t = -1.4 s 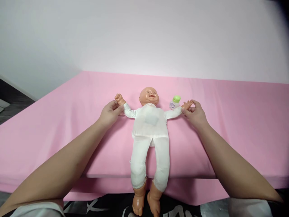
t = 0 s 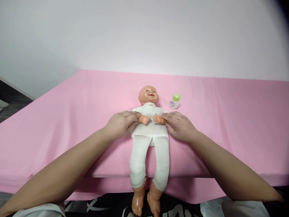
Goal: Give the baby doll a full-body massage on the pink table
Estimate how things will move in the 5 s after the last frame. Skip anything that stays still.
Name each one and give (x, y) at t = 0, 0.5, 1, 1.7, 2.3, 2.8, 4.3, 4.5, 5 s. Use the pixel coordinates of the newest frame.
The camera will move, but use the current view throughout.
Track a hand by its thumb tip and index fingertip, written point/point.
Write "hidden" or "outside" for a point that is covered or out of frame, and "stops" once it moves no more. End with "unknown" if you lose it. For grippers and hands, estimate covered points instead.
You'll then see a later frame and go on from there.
left hand: (137, 122)/(142, 117) (122, 106)/(120, 105) (121, 105)/(120, 104) (137, 124)/(140, 120) (117, 107)/(112, 101) (139, 145)/(153, 144) (151, 179)/(157, 166) (148, 161)/(156, 153) (147, 133)/(148, 118)
right hand: (167, 123)/(160, 117) (182, 107)/(185, 103) (182, 106)/(184, 100) (164, 125)/(157, 119) (181, 109)/(186, 103) unknown

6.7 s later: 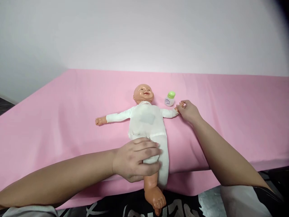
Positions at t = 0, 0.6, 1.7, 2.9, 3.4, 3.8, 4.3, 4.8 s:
left hand: (151, 174)/(159, 170) (149, 138)/(148, 122) (144, 143)/(148, 126) (145, 148)/(144, 126) (144, 153)/(146, 132) (150, 181)/(156, 165) (140, 134)/(143, 120) (147, 168)/(154, 153)
right hand: (177, 105)/(181, 102) (160, 115)/(155, 109) (168, 109)/(166, 99) (174, 104)/(180, 95) (168, 107)/(171, 97) (176, 106)/(182, 100) (163, 114)/(159, 105) (175, 104)/(181, 97)

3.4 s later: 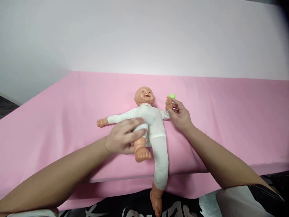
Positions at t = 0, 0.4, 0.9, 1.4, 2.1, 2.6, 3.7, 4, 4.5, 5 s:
baby doll with white cloth body: (149, 125) (147, 125) (150, 125) (147, 125) (147, 125) (144, 121) stops
left hand: (144, 154)/(146, 133) (149, 181)/(156, 166) (140, 135)/(144, 122) (147, 168)/(154, 154) (145, 134)/(142, 122) (137, 122)/(128, 105) (135, 124)/(141, 114) (137, 124)/(142, 117) (133, 117)/(130, 104) (121, 108)/(116, 100)
right hand: (168, 109)/(171, 99) (176, 108)/(182, 103) (163, 116)/(159, 107) (175, 106)/(181, 99) (159, 134)/(153, 124) (162, 145)/(145, 132) (150, 135)/(145, 120) (145, 129)/(146, 114) (154, 127)/(147, 115) (151, 182)/(149, 174)

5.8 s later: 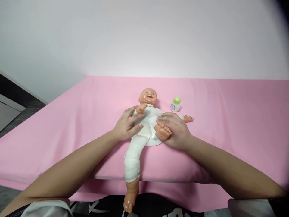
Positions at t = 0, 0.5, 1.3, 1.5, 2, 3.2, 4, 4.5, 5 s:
left hand: (141, 125)/(145, 115) (124, 107)/(123, 101) (136, 116)/(134, 104) (125, 108)/(121, 102) (135, 119)/(134, 105) (128, 111)/(124, 100) (131, 112)/(128, 101) (132, 114)/(128, 101) (141, 126)/(144, 115)
right hand: (161, 131)/(156, 123) (153, 185)/(153, 179) (160, 138)/(156, 132) (154, 175)/(155, 171) (156, 167)/(154, 157) (153, 184)/(155, 173) (157, 159)/(157, 152) (151, 181)/(152, 169) (158, 131)/(158, 122)

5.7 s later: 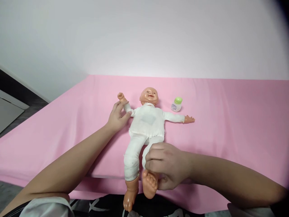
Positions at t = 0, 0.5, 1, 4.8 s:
baby doll with white cloth body: (147, 125) (148, 124) (148, 124) (154, 112)
left hand: (131, 112)/(129, 103) (143, 130)/(148, 118) (122, 107)/(120, 103) (147, 108)/(160, 115)
right hand: (152, 181)/(150, 174) (159, 129)/(159, 120) (148, 186)/(153, 174) (158, 127)/(155, 115)

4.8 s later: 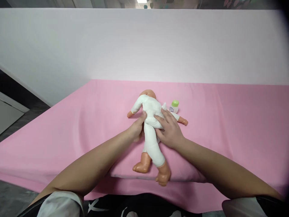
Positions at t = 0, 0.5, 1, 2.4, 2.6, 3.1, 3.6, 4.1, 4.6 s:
baby doll with white cloth body: (153, 114) (150, 114) (150, 115) (153, 117) (152, 117) (152, 117) (153, 120) (152, 120) (151, 122)
left hand: (147, 111)/(159, 117) (149, 125)/(153, 118) (148, 127)/(149, 117) (144, 128)/(147, 111) (144, 127)/(144, 108) (152, 133)/(150, 133) (151, 128)/(150, 131) (149, 128)/(154, 125) (152, 126)/(151, 127)
right hand: (156, 129)/(154, 117) (157, 135)/(150, 120) (157, 133)/(153, 119) (161, 123)/(162, 108) (159, 125)/(157, 114) (158, 133)/(156, 135) (156, 129)/(154, 130) (155, 129)/(154, 123) (157, 126)/(154, 128)

